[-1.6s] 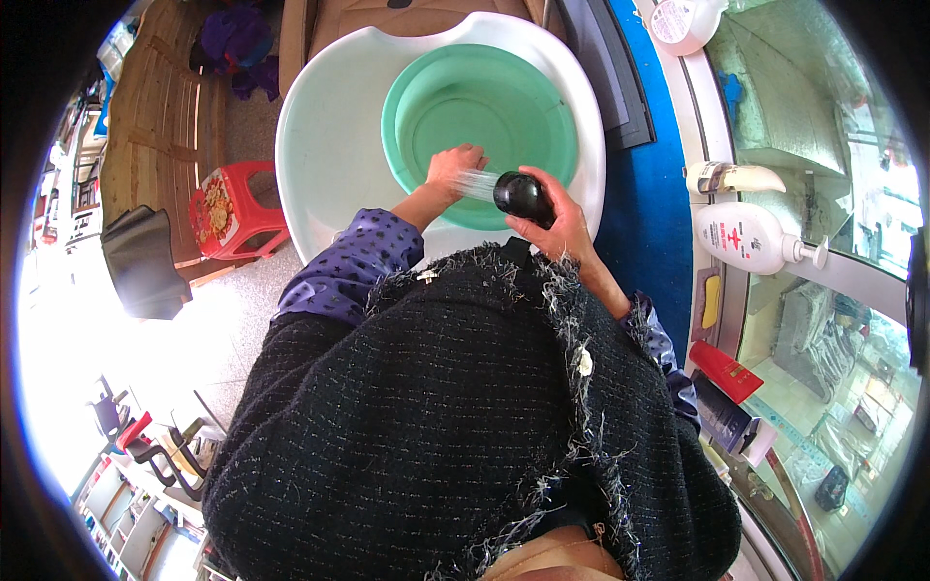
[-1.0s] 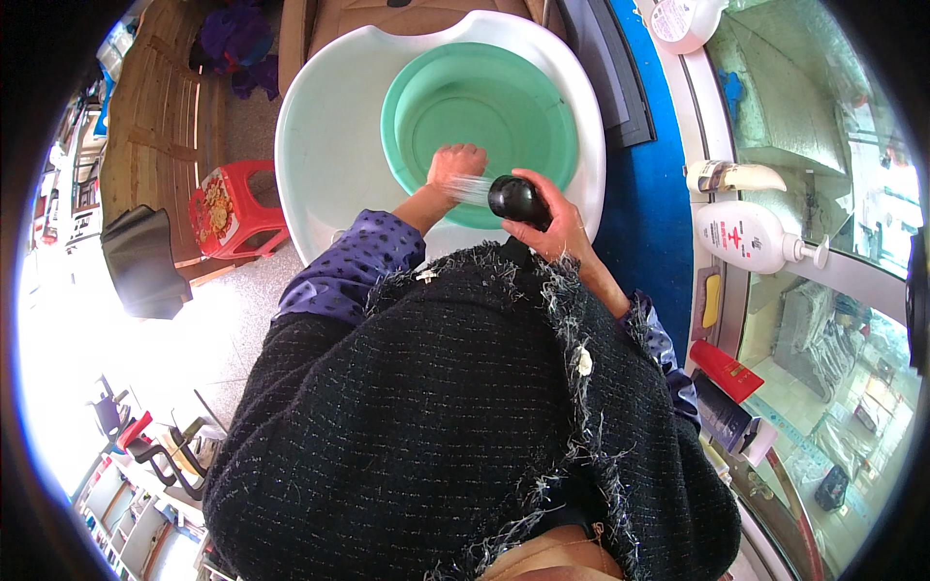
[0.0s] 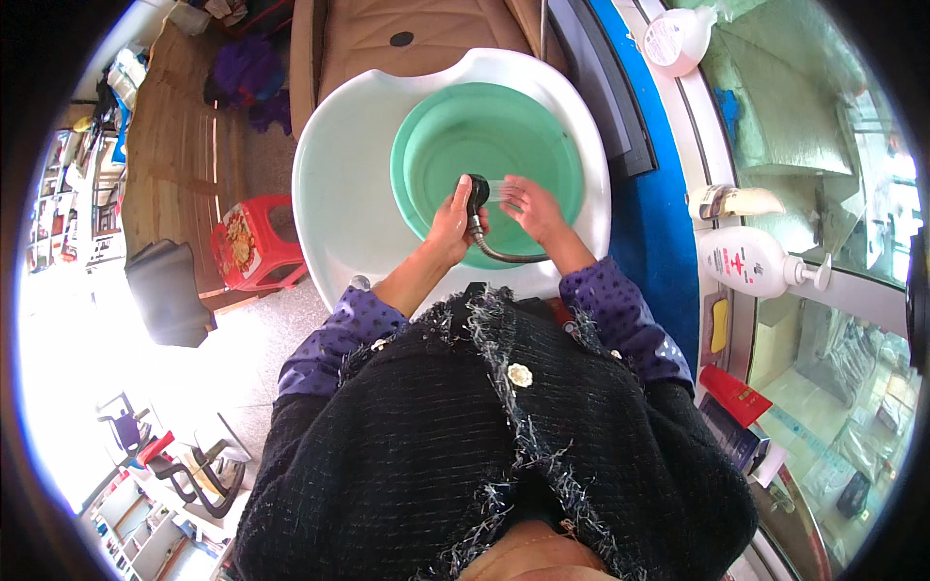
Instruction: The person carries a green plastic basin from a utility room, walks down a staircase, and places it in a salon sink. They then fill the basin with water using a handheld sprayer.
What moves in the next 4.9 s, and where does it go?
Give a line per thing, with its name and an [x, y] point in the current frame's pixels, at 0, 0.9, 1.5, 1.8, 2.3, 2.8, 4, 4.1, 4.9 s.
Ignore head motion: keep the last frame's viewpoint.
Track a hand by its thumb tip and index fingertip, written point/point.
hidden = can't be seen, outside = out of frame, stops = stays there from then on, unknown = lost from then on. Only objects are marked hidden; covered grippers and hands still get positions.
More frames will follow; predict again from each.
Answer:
black handheld sprayer: [477, 196] [444, 175] [463, 212] [512, 225] [510, 220] [514, 215] [587, 248] [595, 228] [582, 205]
left hand: [464, 178]/[476, 195] [434, 160]/[448, 175] [470, 199]/[469, 211] [521, 221]/[514, 224] [524, 217]/[515, 222] [503, 194]/[499, 207] [531, 182]/[539, 186] [526, 171]/[538, 177] [499, 162]/[510, 168]
right hand: [518, 182]/[506, 183] [543, 170]/[553, 163] [476, 172]/[468, 186] [499, 201]/[497, 209] [507, 191]/[495, 200] [506, 236]/[508, 205] [572, 265]/[596, 213] [580, 248]/[607, 198] [570, 229]/[594, 180]

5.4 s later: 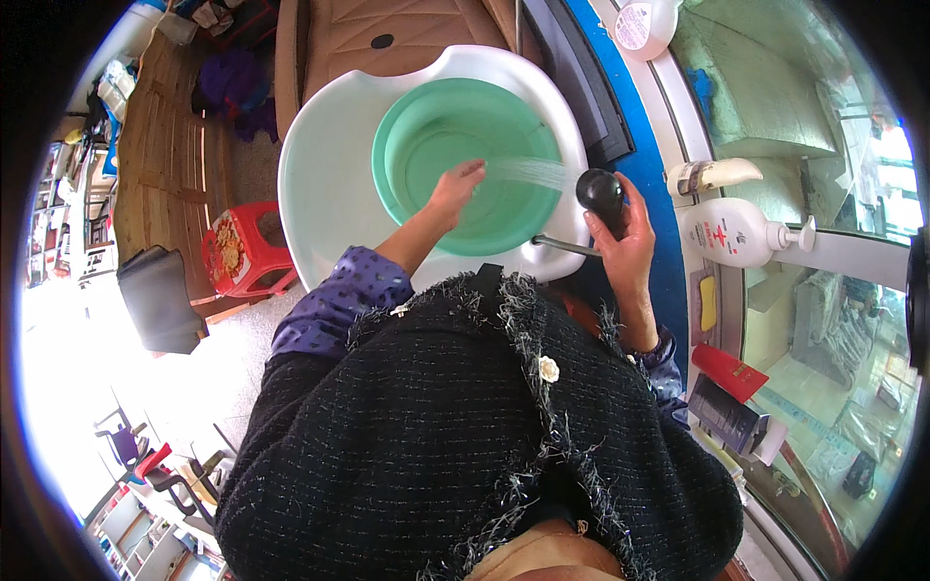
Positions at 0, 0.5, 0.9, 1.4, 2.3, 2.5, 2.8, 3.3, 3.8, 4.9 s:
green plastic basin: [468, 166] [468, 166] [468, 166] [468, 166] [474, 167] [484, 172] [500, 168] [566, 128] [687, 142] [747, 392]
black handheld sprayer: [602, 196] [627, 190] [619, 191] [599, 199] [586, 195] hidden hidden hidden hidden hidden
chrome faucet lever: hidden [354, 268] [357, 270] [357, 277] [387, 279] [387, 279] [387, 279] [387, 279] [387, 279] hidden
left hand: [480, 170]/[481, 163] [351, 195]/[351, 184] [350, 219]/[353, 214] [357, 214]/[349, 209] [395, 210]/[392, 196] [400, 214]/[397, 202] [399, 196]/[394, 182] [386, 144]/[382, 129] [436, 104]/[434, 80] [762, 355]/[767, 338]
right hand: [588, 216]/[615, 178] [612, 206]/[644, 177] [607, 207]/[638, 177] [587, 213]/[610, 187] [581, 210]/[590, 194] [589, 196]/[596, 191] [571, 166]/[572, 177] [595, 145]/[591, 153] [656, 145]/[652, 146] [745, 450]/[743, 446]

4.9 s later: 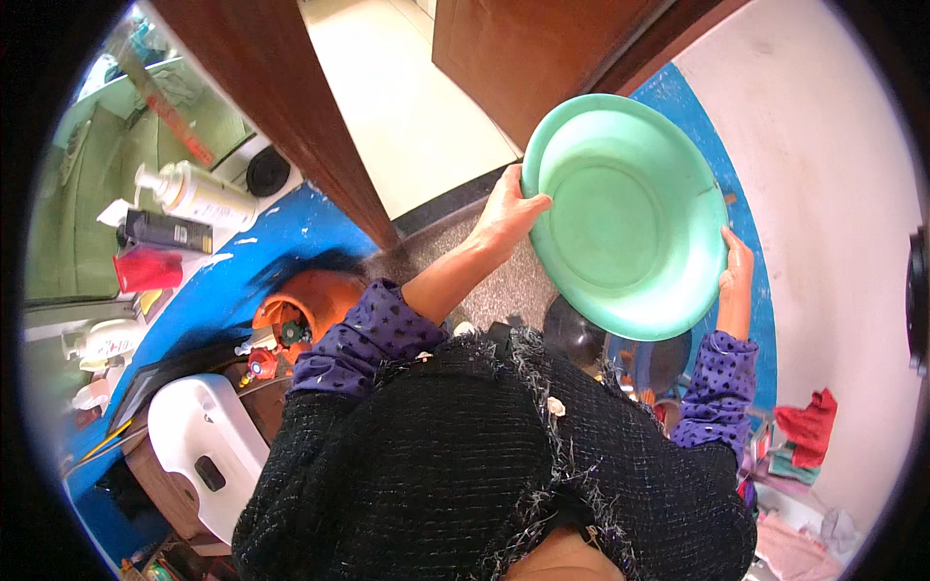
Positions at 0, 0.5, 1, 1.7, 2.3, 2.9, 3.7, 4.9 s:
green plastic basin: [622, 218] [569, 239] [573, 226] [511, 199] [484, 159] [400, 157] [351, 51] hidden
left hand: [549, 200]/[538, 174] [478, 247]/[467, 212] [480, 231]/[468, 193] [389, 176]/[390, 171] [313, 174]/[326, 170] [224, 269]/[242, 276] [200, 267]/[226, 272] [192, 80]/[218, 82]
right hand: [723, 226]/[718, 226] [685, 247]/[681, 243] [692, 235]/[688, 230] [629, 208]/[621, 210] [599, 153]/[599, 154] [482, 133]/[501, 129] [527, 98]/[537, 96] outside

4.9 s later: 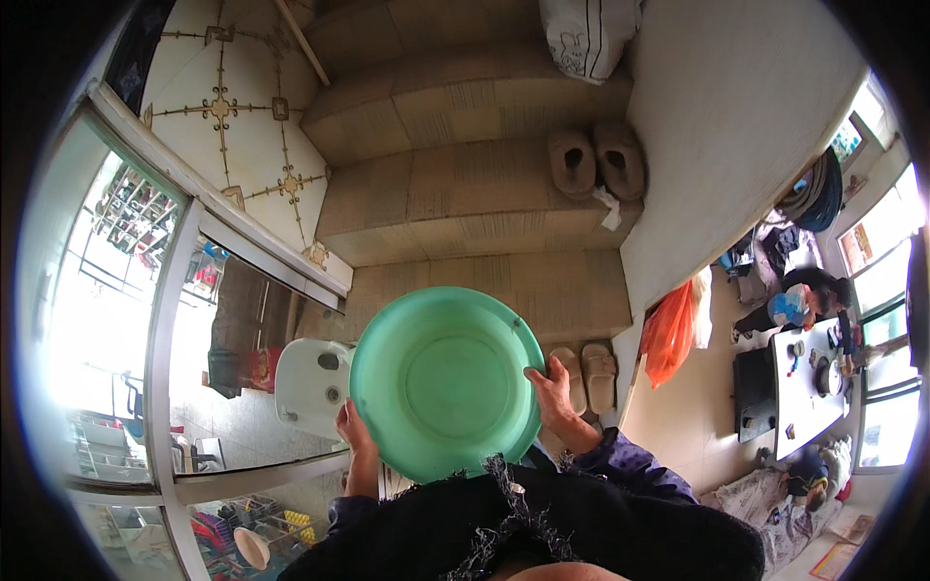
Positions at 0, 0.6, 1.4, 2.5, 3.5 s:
green plastic basin: [448, 383] [483, 347] [491, 261] [461, 92] [455, 22]
left hand: [346, 398]/[359, 402] [377, 363]/[389, 366] [370, 255]/[383, 263] [323, 112]/[338, 121] [330, 34]/[339, 38]
right hand: [526, 370]/[539, 373] [582, 317]/[581, 313] [607, 267]/[612, 272] [575, 92]/[583, 101] [579, 33]/[588, 42]

